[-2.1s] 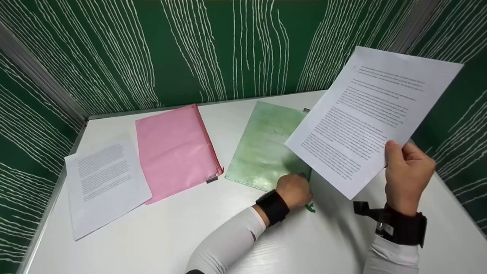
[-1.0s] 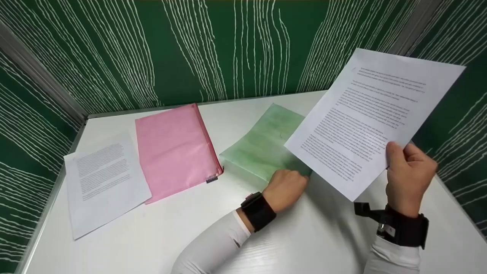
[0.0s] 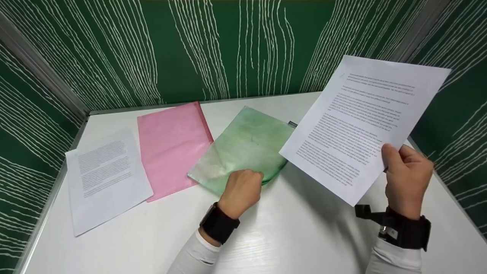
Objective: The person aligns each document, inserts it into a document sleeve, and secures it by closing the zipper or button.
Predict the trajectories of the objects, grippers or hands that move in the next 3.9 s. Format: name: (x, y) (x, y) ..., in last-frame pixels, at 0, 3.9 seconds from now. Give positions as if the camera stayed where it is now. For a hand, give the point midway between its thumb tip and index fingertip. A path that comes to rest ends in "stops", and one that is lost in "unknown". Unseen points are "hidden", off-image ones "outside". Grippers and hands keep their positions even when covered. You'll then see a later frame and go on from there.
green mesh zipper document sleeve: (243, 151) (255, 148)
printed white paper document: (361, 126) (317, 158)
left hand: (263, 184) (257, 174)
right hand: (395, 141) (361, 149)

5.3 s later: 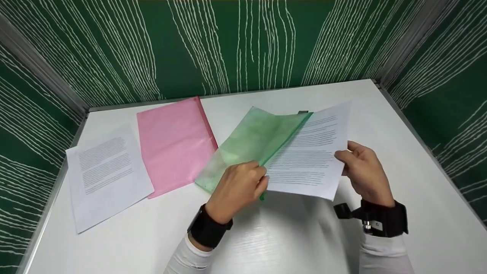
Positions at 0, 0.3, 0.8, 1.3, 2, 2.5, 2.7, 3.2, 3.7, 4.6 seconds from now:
green mesh zipper document sleeve: (251, 148) (245, 151) (238, 153) (252, 151) (257, 151) (262, 151) (267, 153) (270, 153) stops
printed white paper document: (304, 156) (299, 158) (292, 158) (283, 157) (276, 157) stops
left hand: (267, 179) (271, 173) (262, 170) (270, 175) (274, 180) (277, 181) (279, 182) (280, 182) (284, 181) (285, 179)
right hand: (343, 144) (336, 148) (328, 149) (317, 151) (312, 153) (311, 155) (310, 154) (309, 154) (307, 158) (305, 167)

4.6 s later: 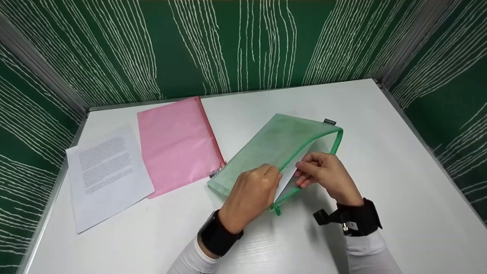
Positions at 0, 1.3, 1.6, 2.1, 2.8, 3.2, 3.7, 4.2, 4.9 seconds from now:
right hand: (306, 166) (293, 193) (296, 179) (301, 169) (301, 174) (296, 177) (300, 175) (301, 175) (305, 173)

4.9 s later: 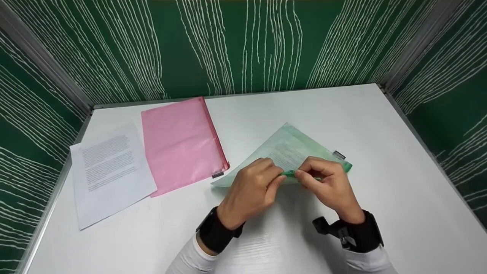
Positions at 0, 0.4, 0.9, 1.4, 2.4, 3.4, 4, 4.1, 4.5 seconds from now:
left hand: (293, 176) (290, 173) (289, 172) (284, 168) (278, 165) (274, 163) stops
right hand: (309, 176) (310, 174) (311, 173) (313, 170) (318, 165) (323, 161) (326, 159) stops

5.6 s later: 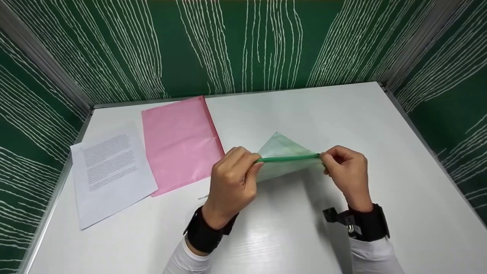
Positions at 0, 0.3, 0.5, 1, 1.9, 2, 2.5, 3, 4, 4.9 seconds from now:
left hand: (272, 161) (272, 160) (271, 160) (268, 158) (260, 155) (258, 154) (255, 154) (252, 152) (246, 151) (245, 150)
right hand: (332, 156) (332, 156) (333, 155) (338, 153) (344, 151) (346, 151) (347, 151) (350, 151) (355, 150) (357, 149)

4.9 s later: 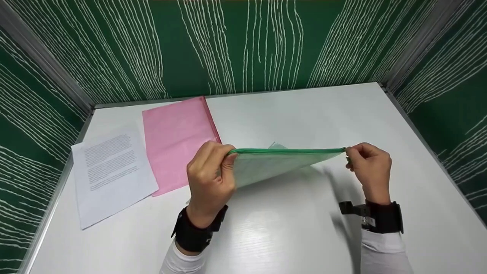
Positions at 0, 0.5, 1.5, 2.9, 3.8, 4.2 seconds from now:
green mesh zipper document sleeve: (272, 164) (272, 164) (272, 164) (269, 171) (298, 162) (308, 150)
printed white paper document: hidden hidden hidden hidden (296, 161) (306, 150)
left hand: (246, 151) (246, 151) (246, 151) (293, 187) (320, 212) (270, 154)
right hand: (358, 150) (360, 151) (360, 151) (312, 163) (336, 154) (350, 146)

